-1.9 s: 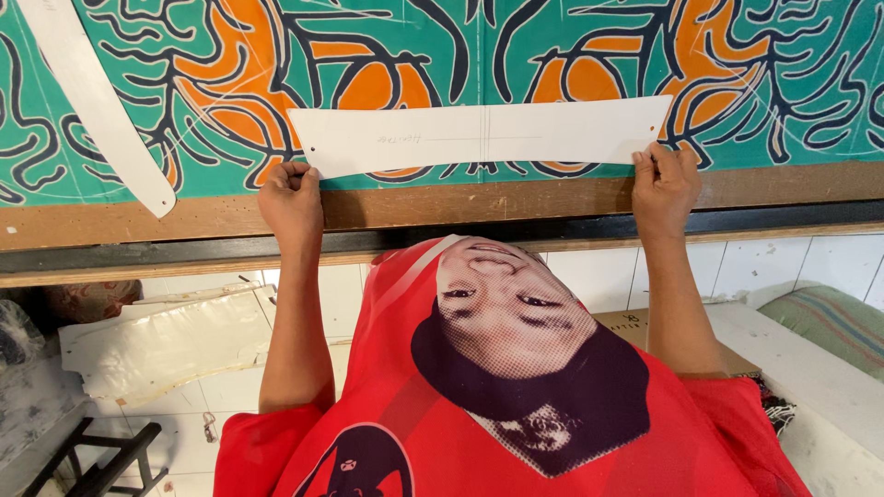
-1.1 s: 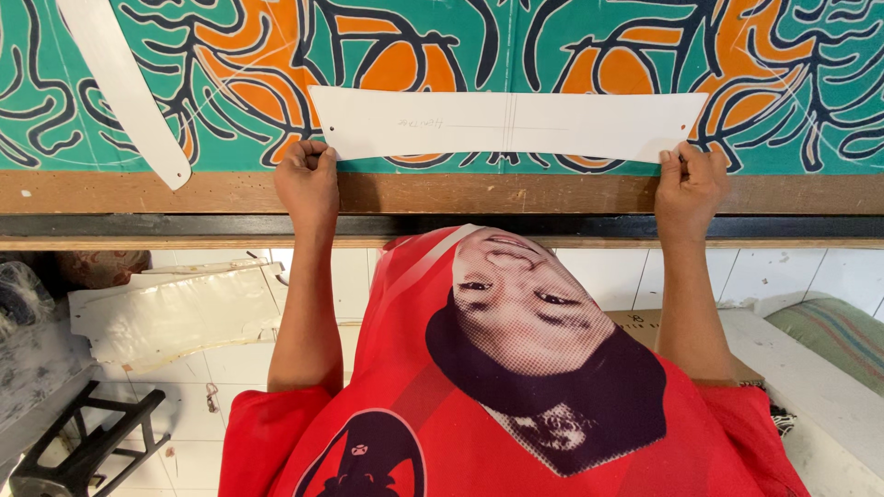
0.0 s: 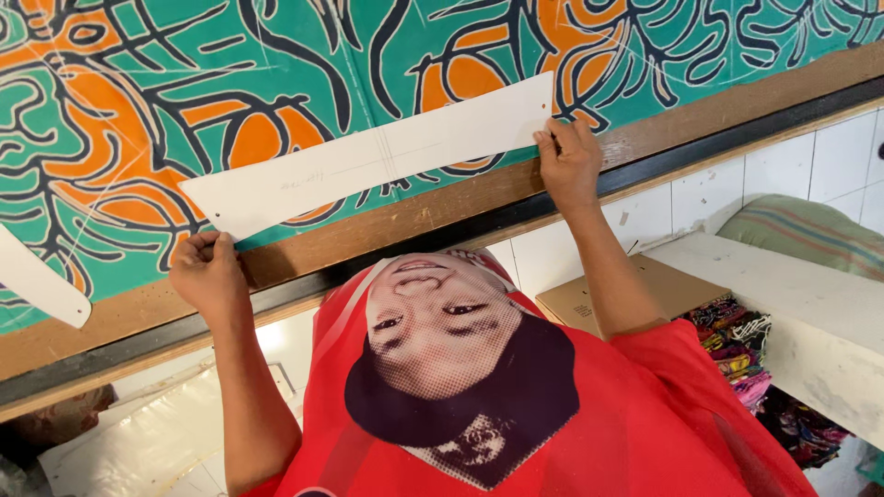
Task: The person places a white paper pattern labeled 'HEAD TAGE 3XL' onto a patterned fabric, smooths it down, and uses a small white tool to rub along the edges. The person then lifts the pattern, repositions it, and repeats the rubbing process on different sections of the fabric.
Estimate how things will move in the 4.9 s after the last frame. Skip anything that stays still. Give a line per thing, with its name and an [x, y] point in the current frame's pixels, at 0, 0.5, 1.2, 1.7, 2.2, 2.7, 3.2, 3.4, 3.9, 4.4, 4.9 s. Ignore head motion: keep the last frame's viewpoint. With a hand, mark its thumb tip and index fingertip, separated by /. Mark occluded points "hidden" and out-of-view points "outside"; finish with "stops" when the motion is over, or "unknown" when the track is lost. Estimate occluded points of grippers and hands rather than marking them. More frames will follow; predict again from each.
wide white collar pattern with pointed ends: [383, 153] [383, 156] [381, 157] [369, 159] [373, 159] [384, 161] [390, 152] [389, 152] [390, 140] [388, 133] [395, 132]
left hand: [223, 236]/[221, 240] [209, 239]/[205, 242] [197, 235]/[192, 241] [192, 229]/[189, 235] [203, 238]/[200, 242] [214, 247]/[209, 253] [232, 239]/[229, 240] [229, 242]/[228, 240] [228, 247]/[225, 245] [241, 230]/[234, 220] [322, 195]/[310, 175]
right hand: [537, 133]/[546, 124] [534, 142]/[543, 135] [534, 149]/[542, 142] [527, 150]/[532, 144] [539, 143]/[542, 142] [547, 138]/[551, 138] [561, 124]/[560, 129] [566, 123]/[565, 125] [574, 114]/[573, 119] [534, 134]/[538, 127] [523, 136]/[532, 124]

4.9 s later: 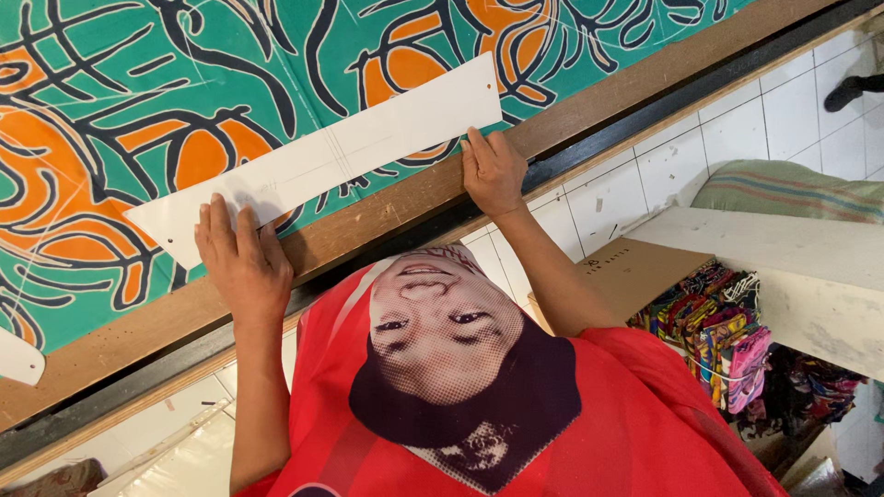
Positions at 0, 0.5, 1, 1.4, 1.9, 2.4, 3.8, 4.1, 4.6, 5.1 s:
wide white collar pattern with pointed ends: [331, 155] [328, 161] [346, 168] [349, 171] [351, 167] [352, 164] [344, 170] stops
left hand: [266, 228]/[249, 210] [274, 221]/[252, 198] [284, 228]/[256, 200] [278, 238]/[252, 217] [222, 266]/[197, 259] [224, 270]/[202, 263] [213, 277]/[188, 267] [215, 276]/[189, 266] [195, 287]/[188, 271] [201, 286]/[194, 272]
right hand: [463, 142]/[470, 129] [462, 147]/[468, 133] [479, 153]/[480, 141] [484, 154]/[485, 142] [484, 150]/[488, 137] [483, 149]/[488, 135] [480, 151]/[481, 139] [480, 148]/[481, 136] [479, 147]/[480, 134] [490, 157]/[482, 138]

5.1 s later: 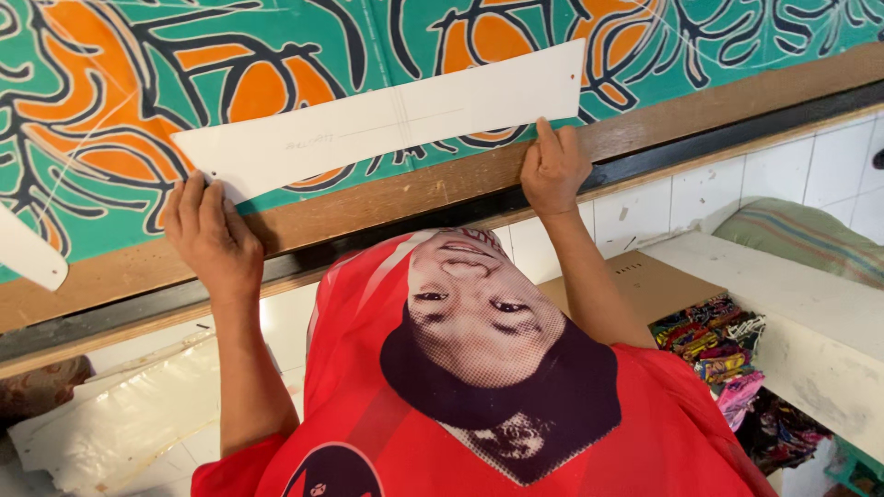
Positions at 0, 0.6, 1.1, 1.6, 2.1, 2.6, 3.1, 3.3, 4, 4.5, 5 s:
wide white collar pattern with pointed ends: [395, 117] [403, 117] [393, 123] [390, 128] [394, 131] [400, 128] [399, 123] [397, 126] [397, 111] [374, 90] [366, 90]
left hand: [224, 203]/[219, 187] [211, 207]/[216, 181] [222, 211]/[213, 187] [223, 206]/[217, 179] [226, 209]/[231, 174] [228, 204]/[226, 163] [242, 202]/[234, 172] [253, 214]/[233, 188] [235, 201]/[207, 175] [223, 183]/[201, 168] [210, 193]/[194, 176]
right hand: [542, 140]/[540, 119] [549, 143]/[545, 123] [542, 146]/[540, 124] [539, 147]/[536, 127] [542, 152]/[541, 130] [542, 151]/[538, 131] [550, 142]/[546, 125] [569, 121]/[576, 107] [581, 81]/[590, 83] [578, 71]/[580, 63] [552, 80]/[565, 57]

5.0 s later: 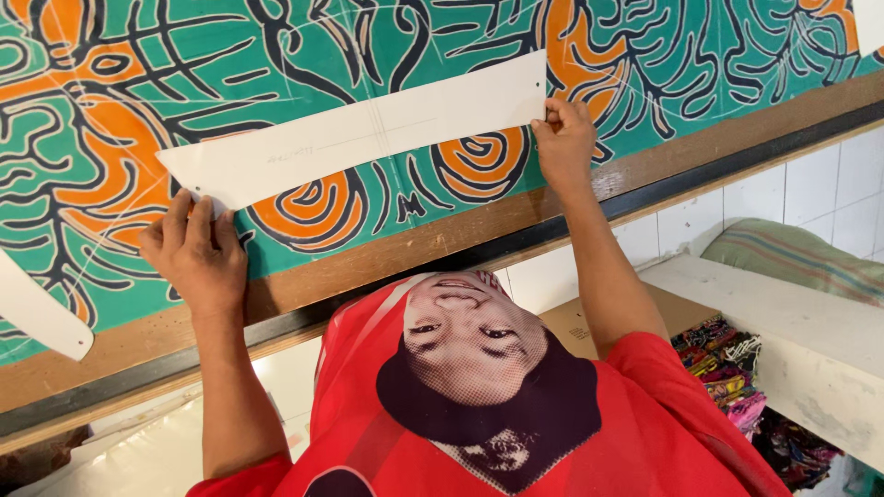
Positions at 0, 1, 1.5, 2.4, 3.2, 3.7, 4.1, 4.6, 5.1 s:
narrow curved white pattern strip: [28, 306] [28, 306] [28, 306] [28, 306] outside outside outside [200, 362] [337, 273]
left hand: [223, 221]/[211, 205] [225, 218]/[211, 203] [222, 216]/[209, 201] [217, 212]/[199, 196] [50, 235]/outside outside outside [336, 299]/[325, 280] [206, 287]/[195, 280]
right hand: [534, 122]/[544, 104] [535, 124]/[544, 113] [534, 126]/[540, 109] [533, 128]/[540, 114] [539, 123]/[543, 117] [536, 153]/[538, 148] [442, 229]/[439, 197] [423, 250]/[417, 246] [530, 196]/[529, 185]

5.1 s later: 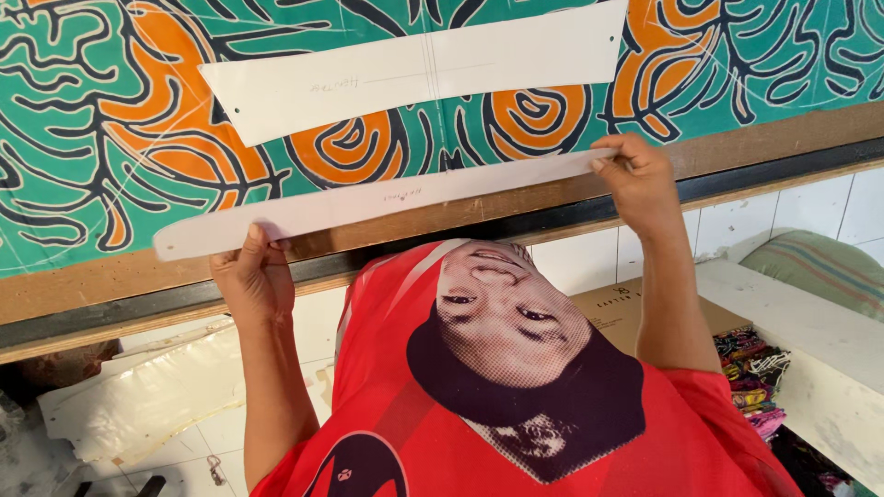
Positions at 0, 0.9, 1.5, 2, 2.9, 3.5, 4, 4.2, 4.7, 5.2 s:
narrow curved white pattern strip: [394, 196] [424, 154] [427, 175] [451, 330] [463, 374] [402, 188] [411, 103] [398, 101] [404, 103] [388, 124]
small white chalk piece: hidden hidden [666, 146] [572, 115] hidden hidden [585, 88] [583, 97] [576, 128] [575, 132]
left hand: [257, 225]/[247, 217] [265, 180]/[218, 162] [206, 185]/[179, 167] [359, 108]/[358, 70] [442, 86]/[447, 74] [300, 170]/[355, 91] [349, 153]/[328, 121] [320, 143]/[319, 120] [301, 132]/[297, 107] [296, 141]/[287, 123]
right hand: [592, 162]/[592, 149] [606, 116]/[619, 96] [666, 103]/[674, 96] [557, 65]/[561, 53] [454, 69]/[439, 62] [545, 49]/[541, 50] [557, 71]/[554, 64] [552, 82]/[554, 72] [545, 113]/[545, 99] [541, 121]/[540, 109]

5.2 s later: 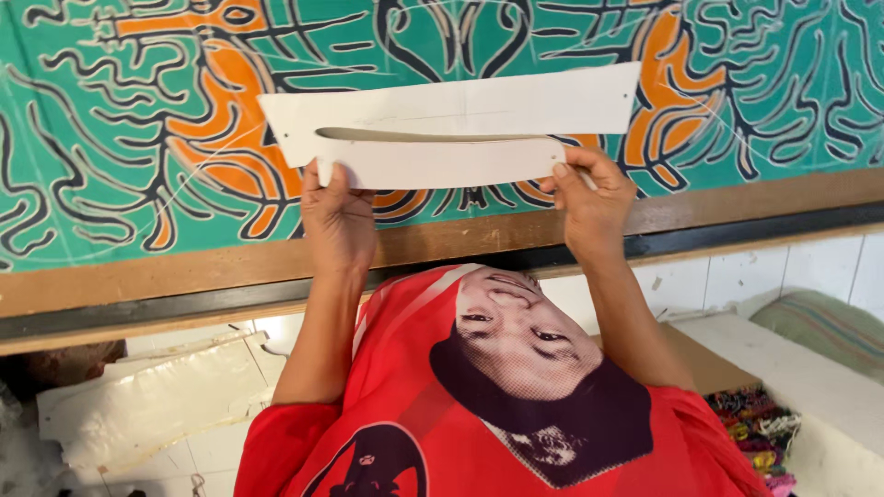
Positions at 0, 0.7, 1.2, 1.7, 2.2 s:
narrow curved white pattern strip: [435, 163] [456, 185] [460, 191] [465, 194] [478, 220]
small white chalk piece: [587, 179] [597, 197] [599, 200] [604, 203] [624, 200]
left hand: [337, 166]/[329, 149] [353, 183]/[352, 161] [352, 183]/[351, 166] [354, 184]/[354, 173] [376, 197]/[398, 179]
right hand: [557, 167]/[556, 156] [570, 182]/[573, 176] [574, 187]/[574, 182] [578, 190]/[579, 184] [597, 179]/[602, 176]

